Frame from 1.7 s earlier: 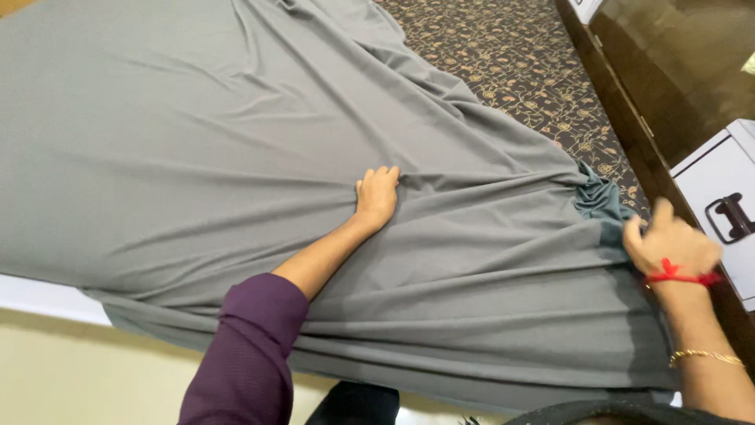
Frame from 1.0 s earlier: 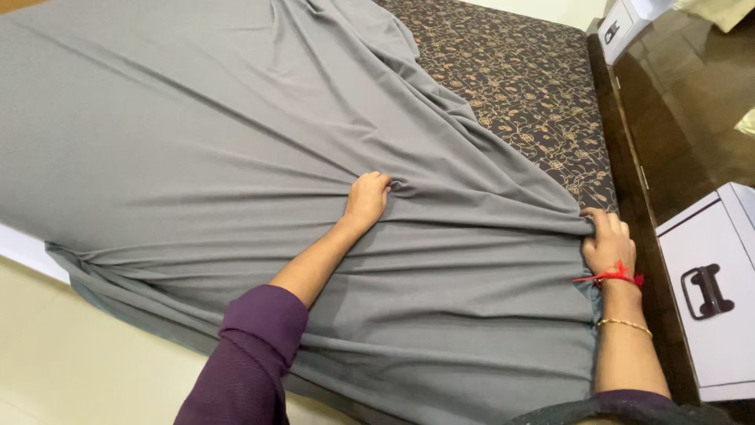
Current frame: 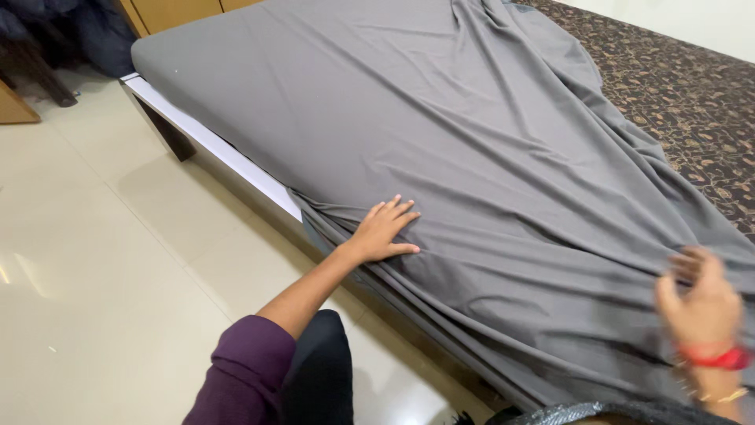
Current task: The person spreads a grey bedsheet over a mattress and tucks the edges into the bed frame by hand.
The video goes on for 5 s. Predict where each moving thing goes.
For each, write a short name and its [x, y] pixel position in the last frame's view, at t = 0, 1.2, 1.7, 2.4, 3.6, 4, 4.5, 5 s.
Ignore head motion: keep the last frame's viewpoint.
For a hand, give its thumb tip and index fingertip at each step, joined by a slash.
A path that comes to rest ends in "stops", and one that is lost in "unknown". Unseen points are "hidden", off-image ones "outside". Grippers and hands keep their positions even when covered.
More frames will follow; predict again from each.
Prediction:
grey bedsheet: [436, 153] [384, 125] [384, 118] [382, 114] [401, 110] [401, 109] [400, 121] [408, 126]
left hand: [416, 251]/[416, 213] [335, 198]/[356, 184] [343, 190]/[346, 184] [320, 198]/[350, 187] [412, 198]/[421, 177] [435, 189]/[441, 168] [439, 181]/[444, 161] [441, 221]/[456, 204]
right hand: [674, 286]/[694, 280] [367, 262]/[370, 247] [359, 259]/[387, 271] [322, 247]/[356, 242] [514, 216]/[528, 200] [529, 198]/[560, 184] [538, 201]/[561, 187] [466, 379]/[500, 361]

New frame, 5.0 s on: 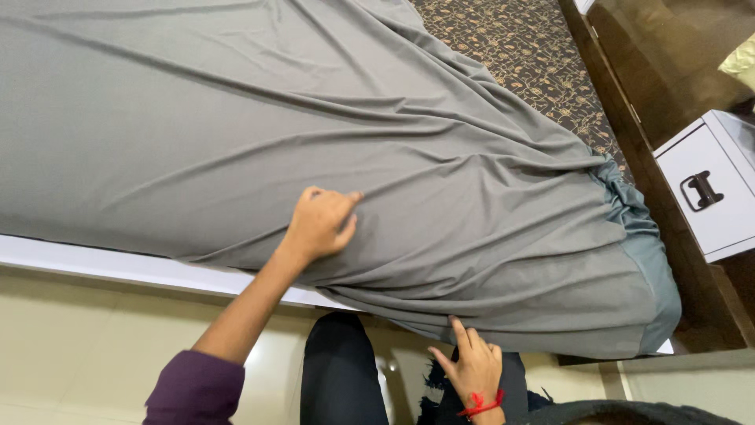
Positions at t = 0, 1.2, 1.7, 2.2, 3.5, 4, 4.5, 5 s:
grey bedsheet: [271, 136] [272, 133] [261, 138] [258, 146] [331, 140] [340, 145] [354, 148] [353, 137]
left hand: [350, 220]/[357, 197] [338, 263]/[366, 236] [350, 261]/[359, 247] [355, 263]/[353, 264] [437, 251]/[435, 217] [432, 233]/[431, 206] [457, 298]/[494, 263] [478, 273]/[504, 258]
right hand: [433, 345]/[452, 315] [420, 310]/[449, 308] [367, 341]/[397, 292] [358, 320]/[392, 284] [596, 285]/[617, 276] [615, 290]/[638, 280] [517, 347]/[534, 336] [515, 308]/[533, 310]

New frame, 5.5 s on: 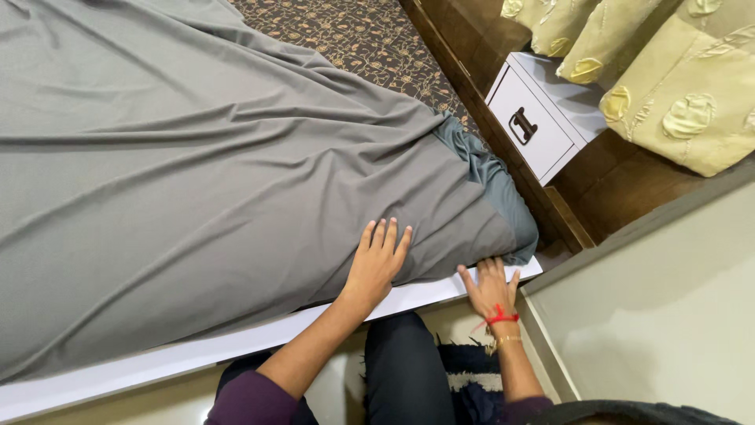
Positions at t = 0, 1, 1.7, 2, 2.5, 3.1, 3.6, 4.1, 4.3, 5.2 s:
grey bedsheet: [206, 171] [210, 168] [148, 171] [104, 182] [87, 195] [58, 199] [80, 207] [39, 214] [36, 218] [102, 197]
left hand: [385, 261]/[407, 226] [423, 256]/[414, 212] [364, 230]/[360, 204] [269, 246]/[261, 240] [288, 239]/[279, 235] [140, 256]/[139, 254] [170, 240]/[171, 236] [207, 270]/[192, 251] [197, 340]/[195, 287] [263, 320]/[263, 261]
right hand: [458, 272]/[479, 261] [522, 232]/[527, 235] [452, 201]/[468, 179] [449, 183]/[461, 187] [477, 179]/[484, 178] [367, 166]/[381, 161] [395, 158]/[406, 155] [316, 341]/[313, 312] [241, 406]/[242, 337] [326, 347]/[337, 306]

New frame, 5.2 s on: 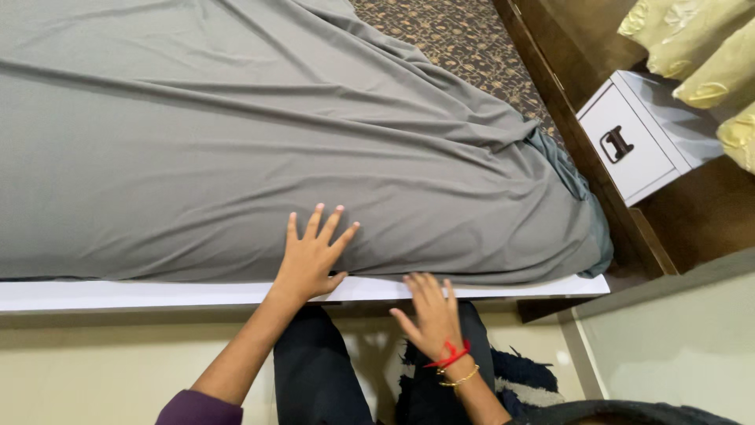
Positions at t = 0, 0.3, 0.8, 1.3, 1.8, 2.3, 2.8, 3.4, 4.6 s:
grey bedsheet: [242, 142] [259, 138] [299, 132] [323, 133] [246, 136] [212, 134] [157, 109] [135, 90] [114, 72]
left hand: [343, 274]/[356, 221] [384, 265]/[412, 227] [429, 272]/[444, 220] [462, 264]/[466, 211] [376, 207]/[362, 178] [297, 192]/[272, 163] [290, 192]/[264, 159] [185, 138]/[153, 121] [129, 108]/[100, 87]
right hand: [393, 310]/[408, 276] [434, 294]/[456, 267] [497, 283]/[518, 271] [546, 266]/[548, 264] [506, 199]/[531, 185] [457, 161]/[462, 136] [399, 126]/[404, 109] [323, 76]/[339, 71] [298, 24]/[310, 31]

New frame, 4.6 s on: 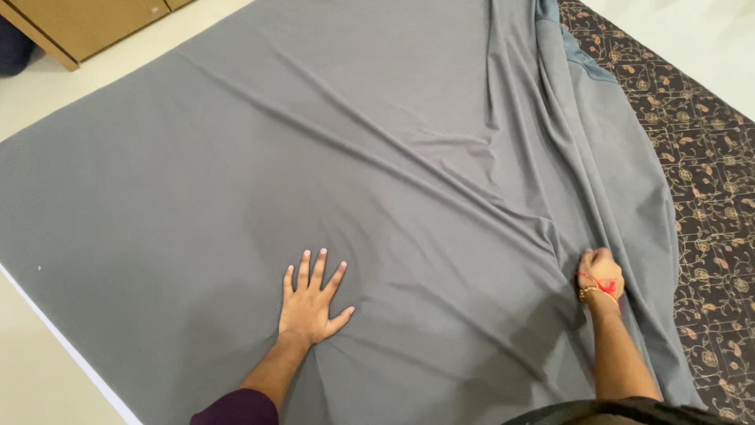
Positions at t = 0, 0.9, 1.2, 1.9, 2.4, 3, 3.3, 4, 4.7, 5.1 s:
grey bedsheet: [366, 207] [363, 218] [377, 262] [427, 313] [479, 321] [518, 348] [521, 359] [498, 377] [448, 366] [384, 287]
left hand: [350, 309]/[341, 263] [348, 309]/[340, 262] [353, 311]/[343, 264] outside/[475, 368] outside/[559, 410] outside/[560, 410] outside/[561, 410] outside outside [259, 346]/[253, 301]
right hand: [586, 248]/[593, 257] [509, 327]/[538, 293] [576, 367]/[605, 338] outside outside outside outside outside outside [495, 391]/[541, 367]

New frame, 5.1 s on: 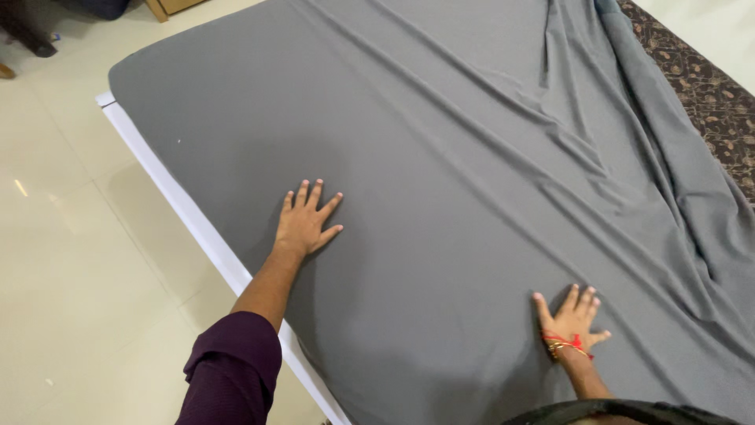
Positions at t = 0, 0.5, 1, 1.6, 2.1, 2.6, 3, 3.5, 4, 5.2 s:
grey bedsheet: [448, 195] [425, 154] [428, 126] [412, 126] [442, 110] [462, 99] [456, 76] [455, 59] [474, 57] [495, 23]
left hand: [342, 227]/[339, 192] [329, 207]/[328, 171] [328, 203]/[328, 170] [302, 122]/[327, 102] [326, 53]/[355, 34] [341, 56]/[367, 44] [340, 61]/[365, 47] [410, 2]/outside outside outside
right hand: [532, 295]/[572, 281] [459, 211]/[484, 191] [361, 171]/[396, 156] [364, 163]/[396, 153] [372, 173]/[403, 160] [400, 162]/[423, 169] [389, 79]/[414, 93] [388, 75]/[411, 84] [386, 79]/[410, 87] outside/[455, 5]

